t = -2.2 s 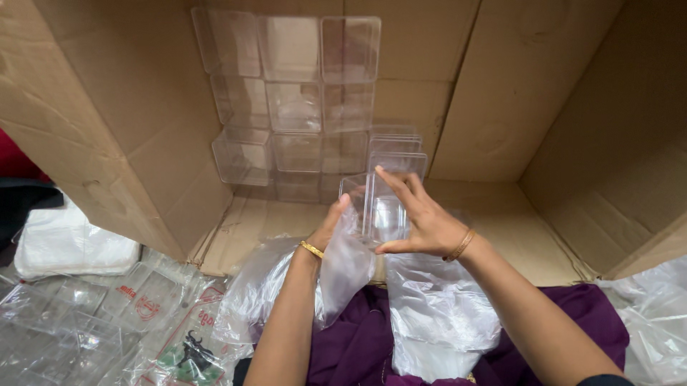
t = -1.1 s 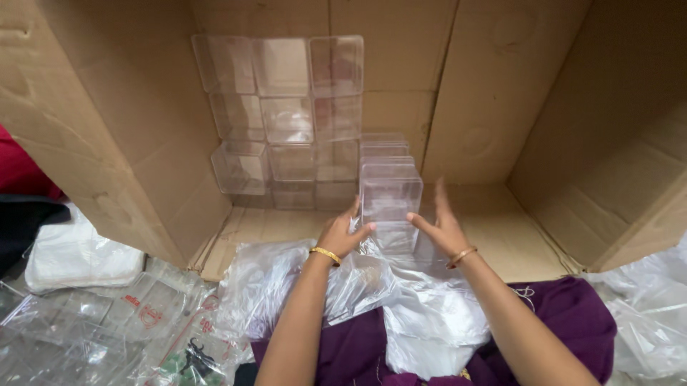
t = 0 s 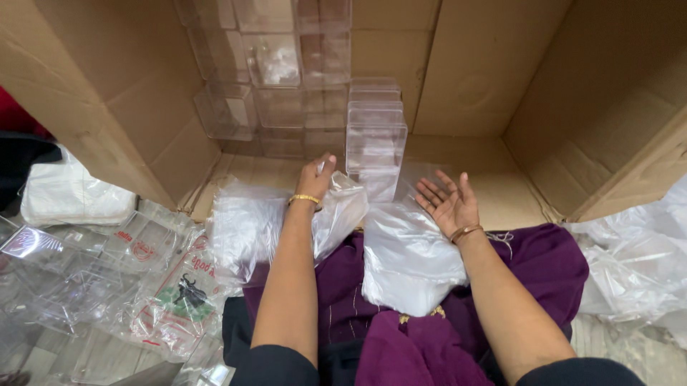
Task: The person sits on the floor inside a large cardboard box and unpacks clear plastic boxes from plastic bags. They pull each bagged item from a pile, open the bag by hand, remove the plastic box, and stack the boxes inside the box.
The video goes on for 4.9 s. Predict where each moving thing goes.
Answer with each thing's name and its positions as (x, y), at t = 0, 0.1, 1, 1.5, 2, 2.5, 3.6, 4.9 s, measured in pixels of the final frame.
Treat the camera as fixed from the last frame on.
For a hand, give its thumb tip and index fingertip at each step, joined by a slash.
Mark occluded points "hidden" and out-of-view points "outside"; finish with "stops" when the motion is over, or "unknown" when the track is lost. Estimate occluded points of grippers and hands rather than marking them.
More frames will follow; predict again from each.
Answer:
clear plastic box: (376, 148) (376, 148) (376, 148) (376, 148) hidden hidden (384, 175) (662, 247)
thin clear plastic bag: (335, 212) (336, 214) (340, 217) (333, 217) (346, 215) (371, 211) (391, 208) (659, 249)
thin clear plastic bag: hidden hidden hidden hidden hidden hidden (287, 233) (407, 228)
left hand: (337, 155)/(330, 151) (337, 155)/(331, 156) (330, 153)/(333, 161) (322, 135)/(330, 143) (354, 145)/(359, 138) (349, 152)/(353, 165) (348, 150)/(354, 149) (437, 168)/(445, 172)
right hand: (466, 173)/(436, 172) (467, 174)/(436, 172) (452, 176)/(433, 181) (394, 141)/(391, 129) (376, 157)/(371, 156) (392, 164)/(384, 169) (420, 144)/(414, 145) outside/(679, 281)

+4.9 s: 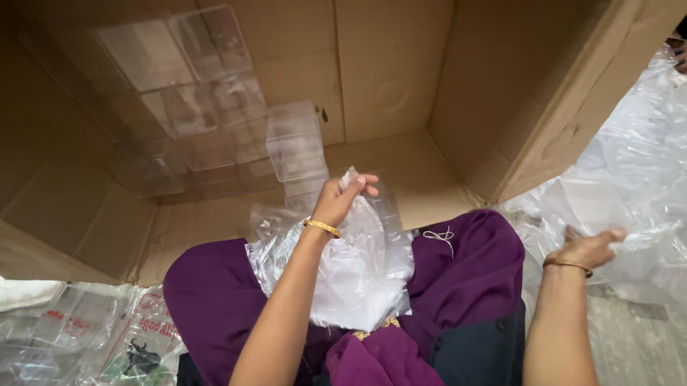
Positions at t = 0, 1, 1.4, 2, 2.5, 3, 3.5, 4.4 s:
clear plastic box: (295, 150) (295, 150) (295, 150) (295, 150) (305, 149) (331, 160) (329, 179) (344, 271)
thin clear plastic bag: (349, 241) (349, 243) (347, 239) (335, 244) (311, 200) (318, 190) (325, 204) (342, 262)
left hand: (364, 179)/(375, 181) (330, 179)/(337, 174) (312, 168)/(313, 166) (285, 181)/(290, 187) (269, 135)/(252, 132) (296, 128)/(300, 125) (288, 131)/(291, 122) (334, 147)/(330, 165)
right hand: (619, 230)/(609, 237) (368, 192)/(364, 191) (358, 174)/(355, 170) (374, 163)/(370, 176) (337, 133)/(332, 125) (356, 121)/(329, 133) (336, 143)/(319, 141) (360, 200)/(332, 195)

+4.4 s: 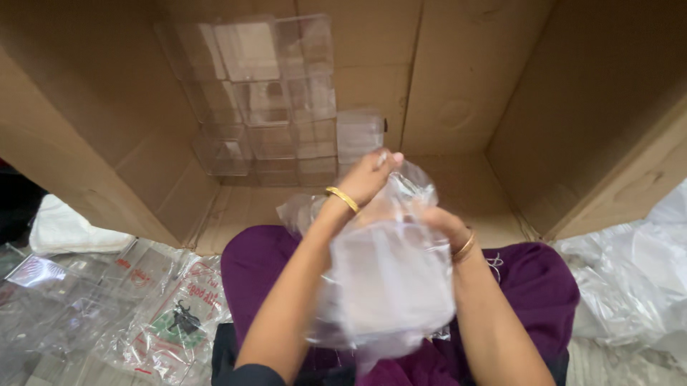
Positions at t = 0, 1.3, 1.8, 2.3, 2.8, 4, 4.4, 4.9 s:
clear plastic box: hidden (362, 198) (362, 198) (362, 198) (360, 201) (460, 185) (471, 275) outside
thin clear plastic bag: hidden (411, 253) (404, 247) (391, 262) (367, 236) (478, 201) (458, 269) outside
thin clear plastic bag: hidden hidden hidden hidden hidden (485, 117) (499, 173) (277, 202)
left hand: (400, 156)/(390, 173) (423, 199)/(432, 188) (402, 194)/(406, 190) (355, 210)/(358, 216) (336, 189)/(325, 179) (423, 128)/(406, 146) (449, 156)/(433, 160) (298, 160)/(292, 156)
right hand: (419, 211)/(389, 202) (431, 210)/(426, 197) (425, 202)/(421, 200) (429, 223)/(428, 238) (386, 187)/(389, 184) (492, 155)/(446, 146) (506, 196)/(450, 189) outside

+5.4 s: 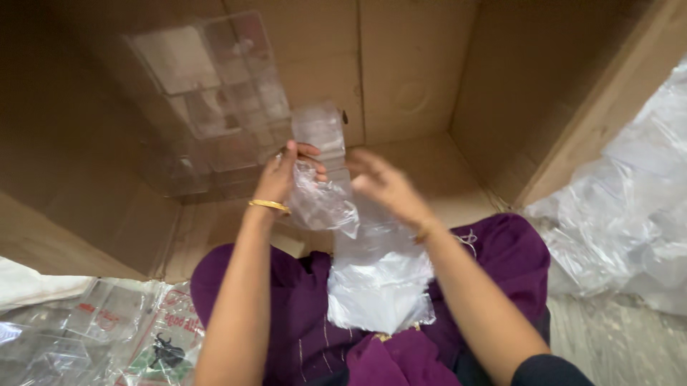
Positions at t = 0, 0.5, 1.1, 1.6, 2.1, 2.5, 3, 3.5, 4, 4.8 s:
clear plastic box: (319, 129) (319, 129) (319, 129) (319, 129) (326, 129) (334, 137) (345, 136) (565, 153) (659, 124) hidden
thin clear plastic bag: (322, 202) (329, 204) (326, 198) (331, 197) (347, 165) (355, 158) (360, 172) (568, 149) (659, 127) hidden
thin clear plastic bag: hidden hidden hidden hidden hidden hidden hidden (374, 211) (375, 212) (373, 229)
left hand: (292, 141)/(317, 154) (313, 172)/(321, 164) (314, 158)/(323, 156) (309, 169)/(317, 178) (296, 127)/(287, 128) (300, 114)/(304, 116) (314, 101)/(310, 120) (391, 148)/(393, 154) (390, 135)/(401, 146) (338, 116)/(363, 126)
right hand: (367, 183)/(366, 156) (344, 173)/(342, 159) (334, 167)/(331, 165) (345, 162)/(340, 172) (361, 116)/(353, 112) (359, 128)/(352, 111) (367, 107)/(333, 105) (641, 176)/(610, 142) (625, 119)/(679, 104) (361, 178)/(360, 159)

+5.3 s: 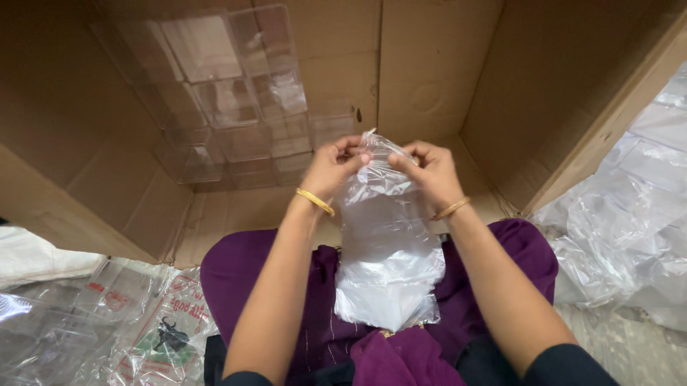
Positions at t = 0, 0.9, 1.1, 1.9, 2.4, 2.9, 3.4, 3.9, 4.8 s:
clear plastic box: hidden hidden hidden (341, 177) (367, 162) (395, 201) (551, 193) (655, 220) hidden
thin clear plastic bag: (384, 198) (378, 216) (370, 209) (347, 186) (364, 170) (385, 188) (552, 188) (655, 220) hidden
left hand: (370, 161)/(372, 144) (359, 138)/(360, 151) (351, 154)/(352, 168) (328, 168)/(327, 176) (337, 134)/(340, 133) (355, 105)/(355, 110) (336, 175)/(335, 172) (319, 190)/(327, 197) (339, 205)/(341, 202)
right hand: (391, 160)/(395, 160) (364, 167)/(361, 164) (369, 159)/(364, 159) (373, 157)/(364, 157) (381, 140)/(366, 140) (402, 134)/(356, 151) (624, 200)/(593, 176) outside (382, 188)/(377, 174)

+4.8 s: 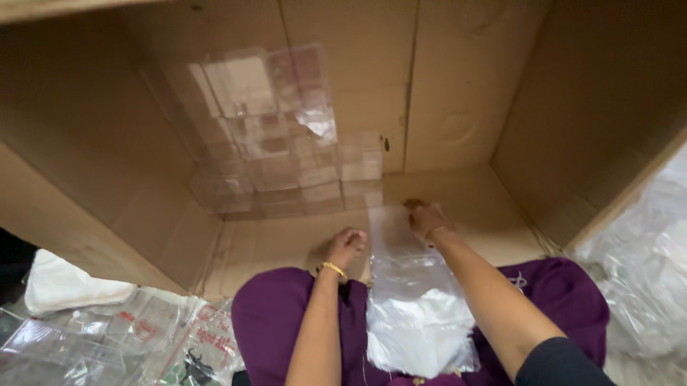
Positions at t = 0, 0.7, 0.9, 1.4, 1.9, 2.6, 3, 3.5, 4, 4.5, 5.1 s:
clear plastic box: (360, 157) (360, 157) (360, 157) (360, 157) (360, 157) (365, 175) (386, 186) (416, 212) (522, 255) outside outside
thin clear plastic bag: (410, 263) (400, 249) (397, 248) (386, 245) (384, 241) (371, 208) (388, 211) (461, 235) (522, 239) outside outside
thin clear plastic bag: hidden hidden hidden hidden hidden (313, 227) (304, 215) (309, 223) (430, 279) (506, 317) (529, 259)
left hand: (365, 233)/(367, 230) (372, 234)/(371, 226) (370, 224)/(369, 220) (353, 207)/(350, 202) (341, 193)/(356, 201) (337, 170)/(341, 151) (362, 163)/(366, 162) (388, 159)/(382, 161) (447, 224)/(444, 217) (585, 280)/(576, 276) outside
right hand: (409, 215)/(403, 201) (390, 220)/(391, 212) (389, 220)/(392, 218) (386, 208)/(384, 207) (387, 185)/(383, 191) (397, 167)/(385, 147) (412, 175)/(400, 172) (435, 189)/(401, 191) (584, 240)/(546, 219) (681, 311)/outside (625, 278)/(665, 280)

